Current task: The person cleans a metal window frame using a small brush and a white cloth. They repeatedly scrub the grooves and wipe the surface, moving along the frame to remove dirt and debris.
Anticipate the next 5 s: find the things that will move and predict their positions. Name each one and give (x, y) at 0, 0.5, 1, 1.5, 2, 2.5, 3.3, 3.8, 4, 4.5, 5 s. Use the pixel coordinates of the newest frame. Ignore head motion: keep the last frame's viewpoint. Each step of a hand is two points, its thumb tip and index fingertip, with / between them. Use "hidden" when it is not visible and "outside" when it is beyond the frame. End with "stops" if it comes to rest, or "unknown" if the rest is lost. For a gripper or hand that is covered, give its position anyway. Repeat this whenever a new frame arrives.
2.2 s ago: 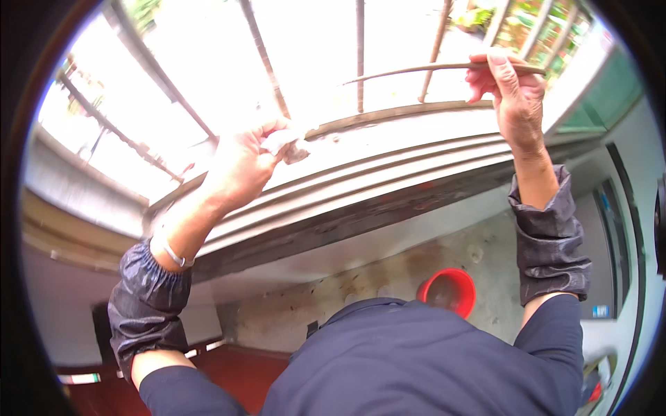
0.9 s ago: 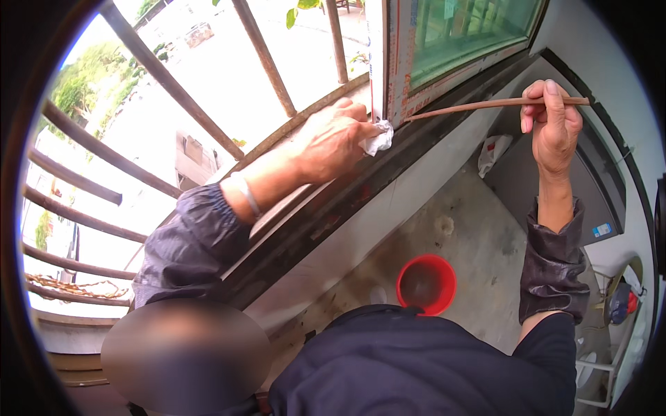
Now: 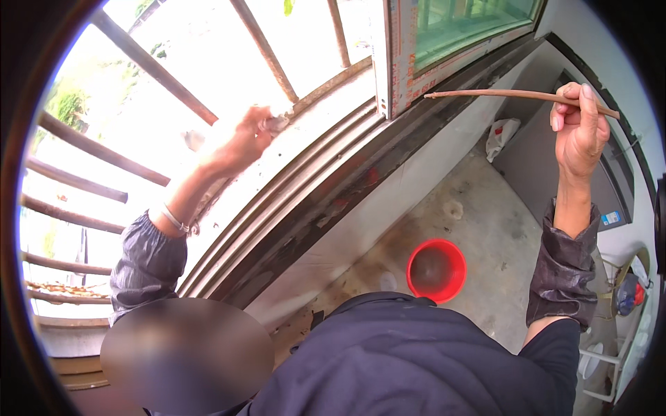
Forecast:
crumpled white cloth: (277, 121) (310, 112) (339, 149) (311, 95) (365, 109) (348, 119) (390, 104) (326, 148) (323, 149) (321, 149) (349, 129)
thin wooden stick: (523, 94) (512, 87) (515, 96) (494, 85) (508, 97) (498, 84) (506, 83) (511, 86) (494, 92) (460, 104) (444, 103)
left hand: (265, 125)/(270, 118) (306, 124)/(315, 118) (318, 160)/(331, 158) (308, 106)/(307, 90) (347, 109)/(358, 111) (337, 130)/(338, 131) (371, 113)/(375, 113) (311, 161)/(322, 154) (309, 167)/(320, 158) (317, 139)/(315, 153) (339, 138)/(341, 135)
right hand: (587, 92)/(565, 90) (581, 80)/(557, 78) (582, 88)/(559, 88) (574, 70)/(547, 73) (578, 86)/(556, 90) (573, 70)/(549, 75) (583, 74)/(556, 77) (586, 83)/(562, 84) (570, 75)/(543, 79) (519, 69)/(489, 82) (476, 72)/(457, 90)

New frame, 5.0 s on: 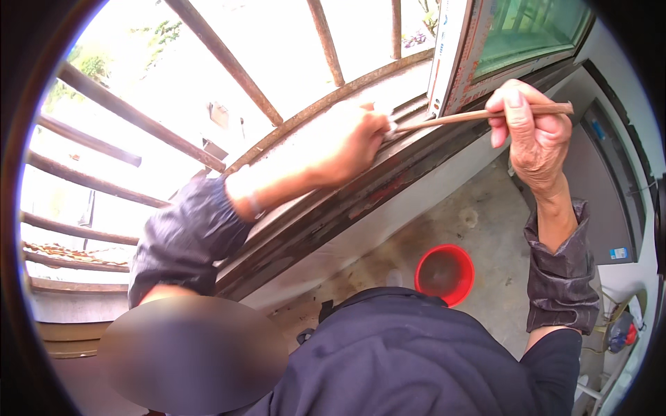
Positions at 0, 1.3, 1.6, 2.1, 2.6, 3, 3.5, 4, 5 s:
crumpled white cloth: (388, 125) (421, 98) (392, 118) (329, 167) (336, 164) (391, 92) (378, 138) (258, 139) (220, 266)
thin wooden stick: (481, 114) (464, 83) (422, 85) (432, 109) (504, 120) (526, 110) (547, 129) (539, 130) (428, 148)
left hand: (378, 132)/(380, 129) (407, 93)/(411, 93) (379, 114)/(384, 116) (316, 166)/(337, 157) (313, 173)/(332, 164) (386, 101)/(389, 86) (359, 156)/(365, 152) (241, 169)/(244, 165) (213, 265)/(212, 257)
right hand: (511, 91)/(493, 104) (473, 61)/(473, 76) (414, 61)/(422, 78) (457, 107)/(462, 94) (574, 107)/(552, 111) (592, 114)/(570, 113) (602, 139)/(583, 136) (588, 136)/(572, 137) (535, 94)/(497, 110)

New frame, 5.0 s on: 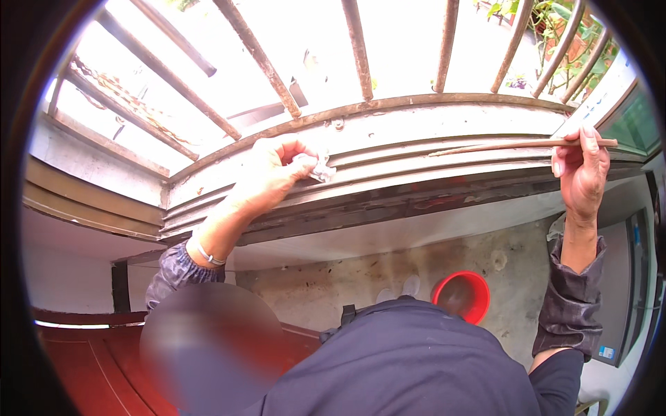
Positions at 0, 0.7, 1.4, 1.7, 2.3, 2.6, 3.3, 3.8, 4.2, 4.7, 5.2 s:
crumpled white cloth: (321, 167) (395, 169) (338, 140) (283, 135) (160, 201) (258, 207) (451, 159) (422, 162) (415, 162) (412, 163) (403, 143)
thin wooden stick: (523, 145) (531, 146) (514, 132) (503, 132) (455, 127) (442, 126) (407, 123) stops
left hand: (316, 163)/(316, 157) (391, 167)/(388, 161) (335, 130)/(339, 127) (269, 130)/(278, 121) (148, 210)/(150, 199) (231, 213)/(240, 195) (289, 180)/(291, 163) (294, 184)/(293, 170) (292, 181)/(292, 169) (300, 178)/(302, 169) (399, 162)/(391, 140)
right hand: (591, 133)/(568, 136) (590, 134)/(568, 136) (569, 118)/(544, 119) (560, 112)/(536, 114) (471, 123)/(476, 113) (298, 182)/(275, 156) (462, 152)/(454, 148) (434, 162)/(434, 159) (440, 159)/(409, 155) (433, 160)/(409, 166) (412, 127)/(406, 126)

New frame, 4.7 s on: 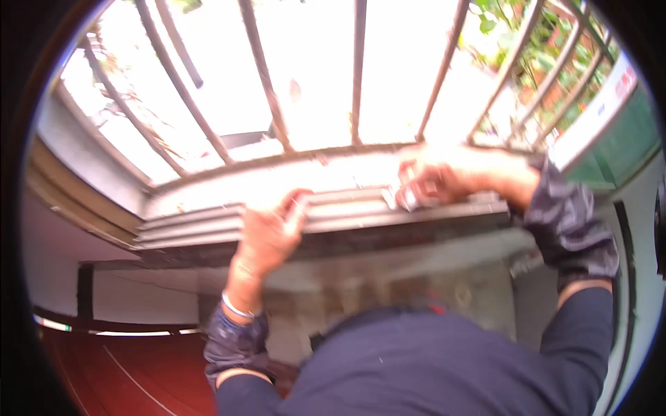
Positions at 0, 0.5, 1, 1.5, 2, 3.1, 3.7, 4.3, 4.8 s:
crumpled white cloth: (401, 196) (397, 179) (386, 176) (387, 198) (385, 197) (384, 109) (438, 178) (386, 184) (376, 187)
left hand: (303, 201)/(305, 192) (391, 194)/(387, 176) (371, 181)/(368, 174) (377, 196)/(365, 193) (358, 193)/(355, 176) (262, 197)/(261, 188) (267, 197)/(265, 189) (271, 198)/(269, 191) (259, 195)/(262, 187)
right hand: (418, 194)/(399, 198) (405, 166)/(400, 164) (404, 165)/(400, 161) (405, 192)/(404, 190) (406, 196)/(379, 194) (382, 103)/(386, 105) (446, 172)/(452, 173) (397, 182)/(398, 183) (405, 187)/(382, 185)

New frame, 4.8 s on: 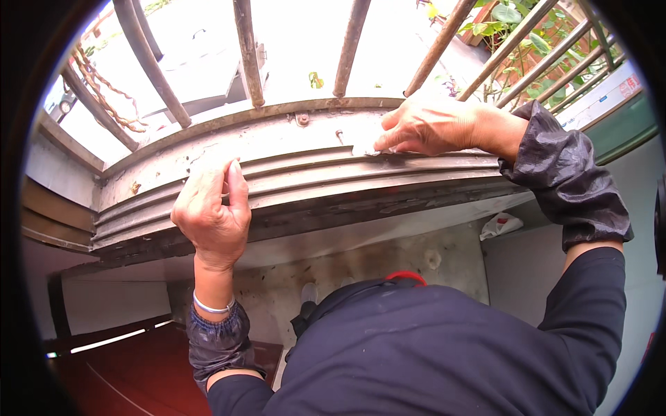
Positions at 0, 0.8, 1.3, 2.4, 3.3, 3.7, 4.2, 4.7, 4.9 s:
crumpled white cloth: (366, 149) (371, 58) (373, 60) (391, 151) (383, 159) (468, 149) (485, 155) (474, 144) (466, 153)
left hand: (230, 164)/(233, 154) (232, 166)/(236, 158) (236, 166)/(239, 158) (228, 169)/(234, 160) (244, 170)/(245, 161) (247, 171)/(247, 165) (249, 174)/(252, 166) (238, 174)/(245, 164) (235, 174)/(240, 165)
right hand: (399, 150)/(373, 147) (373, 66)/(375, 60) (380, 63)/(380, 60) (408, 147)/(396, 146) (409, 163)/(395, 165) (487, 152)/(479, 147) (497, 159)/(500, 164) (492, 145)/(483, 138) (485, 159)/(472, 152)

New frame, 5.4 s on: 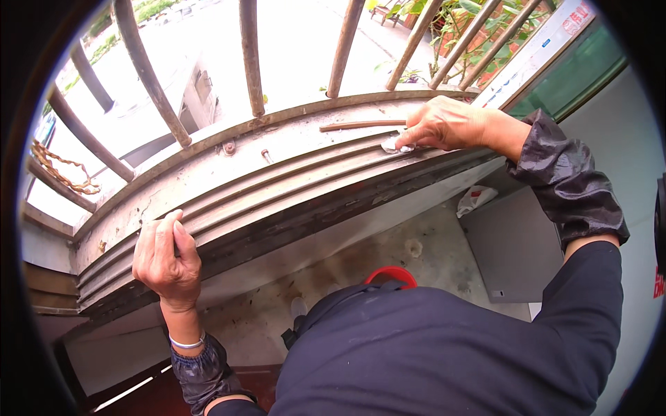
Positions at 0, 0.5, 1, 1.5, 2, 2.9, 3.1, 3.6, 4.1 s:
crumpled white cloth: (396, 145) (391, 80) (403, 84) (423, 107) (426, 108) (423, 110) (429, 120) (355, 62) (430, 118)
left hand: (171, 221)/(176, 212) (176, 222)/(176, 212) (191, 220)/(191, 207) (383, 137)/(389, 132) (384, 140)/(385, 135) (360, 102)/(379, 83) (308, 154)/(329, 117) (228, 204)/(228, 175) (235, 201)/(230, 177)
right hand: (418, 142)/(401, 146) (396, 77)/(383, 71) (413, 86)/(411, 83) (428, 117)/(429, 106) (431, 119)/(435, 107) (427, 119)/(430, 108) (430, 115)/(426, 114) (363, 58)/(364, 61) (433, 107)/(445, 115)

